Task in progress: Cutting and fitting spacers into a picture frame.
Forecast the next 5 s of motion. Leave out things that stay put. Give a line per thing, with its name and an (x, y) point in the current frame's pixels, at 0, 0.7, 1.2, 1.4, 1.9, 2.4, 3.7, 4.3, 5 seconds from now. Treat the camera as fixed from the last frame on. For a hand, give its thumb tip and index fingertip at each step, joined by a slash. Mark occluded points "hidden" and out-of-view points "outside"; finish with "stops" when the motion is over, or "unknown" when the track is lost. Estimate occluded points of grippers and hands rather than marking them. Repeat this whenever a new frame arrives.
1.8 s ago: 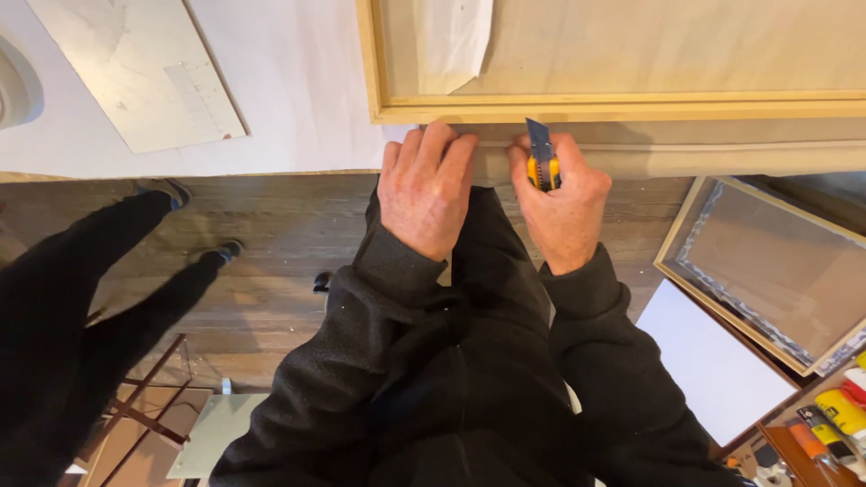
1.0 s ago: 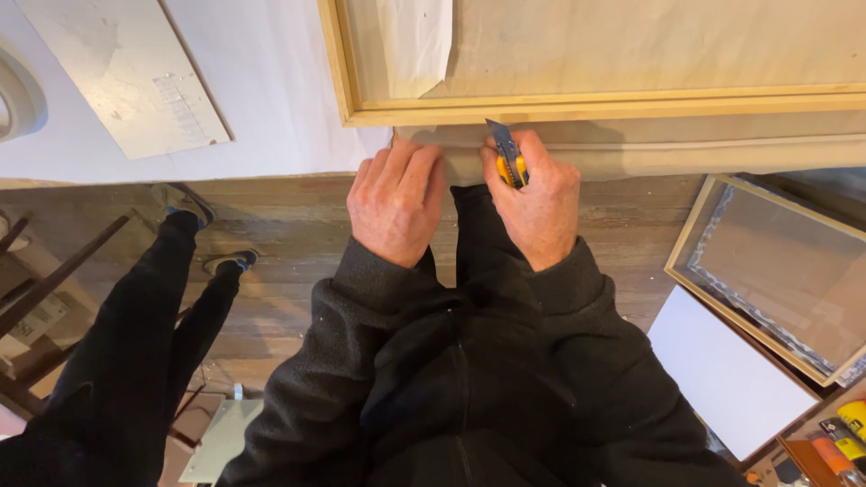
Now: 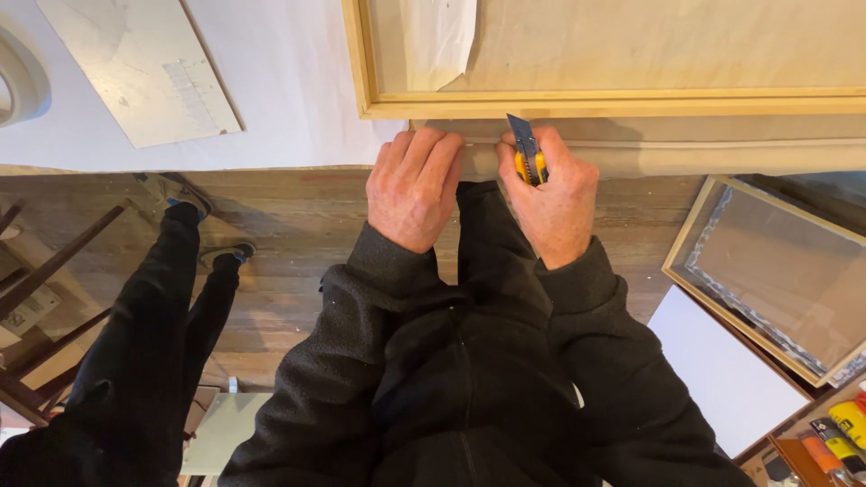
yellow and black utility knife: (529, 158) (435, 213) (276, 198) (273, 196) (268, 190) (268, 185) (260, 187) (262, 195) (268, 192)
left hand: (457, 145)/(462, 142) (308, 240)/(300, 238) (286, 196)/(259, 168) (286, 193)/(258, 159) (277, 190)/(252, 155) (277, 191)/(249, 154) (257, 192)/(235, 159) (266, 200)/(241, 169) (274, 207)/(239, 170)
right hand: (509, 143)/(515, 138) (425, 220)/(423, 197) (276, 198)/(267, 157) (273, 196)/(263, 158) (270, 192)/(254, 154) (270, 188)/(251, 152) (265, 189)/(240, 157) (269, 199)/(242, 170) (273, 198)/(250, 164)

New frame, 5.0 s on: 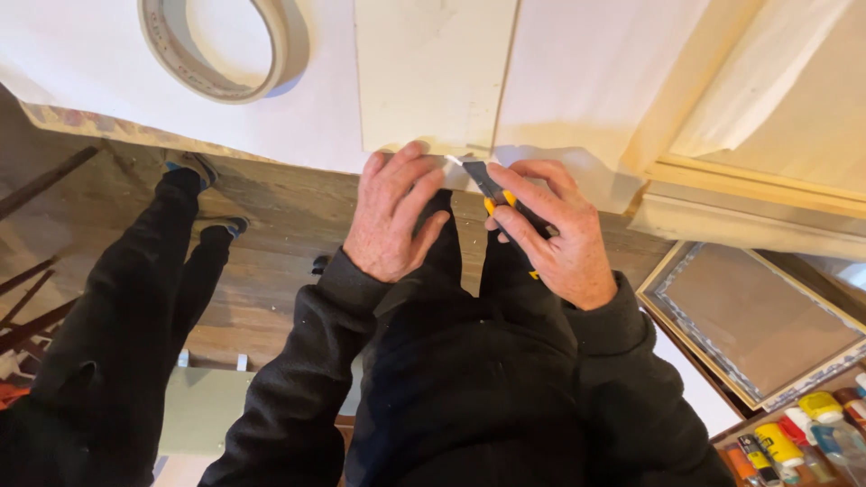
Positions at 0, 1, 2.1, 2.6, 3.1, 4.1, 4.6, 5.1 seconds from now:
yellow and black utility knife: (501, 202) outside outside outside outside outside outside outside
small piece of white tape: (453, 160) outside outside outside outside outside hidden hidden
left hand: (454, 208)/(445, 166) outside outside outside outside outside outside outside
right hand: (499, 208)/(491, 167) outside outside outside outside outside outside outside

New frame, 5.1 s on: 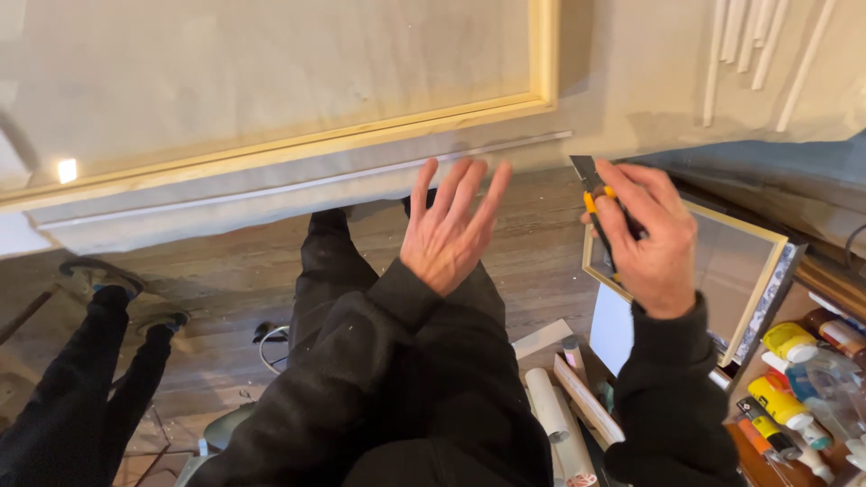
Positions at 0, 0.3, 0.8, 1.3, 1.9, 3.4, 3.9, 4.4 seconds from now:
yellow and black utility knife: (599, 200) (331, 253) (9, 274) outside outside outside outside outside
left hand: (478, 207)/(500, 163) (312, 275)/(282, 239) (43, 273)/outside (29, 266)/outside (16, 270)/outside outside outside outside
right hand: (597, 202)/(592, 170) (332, 268)/(316, 217) (11, 283)/outside outside outside outside outside outside

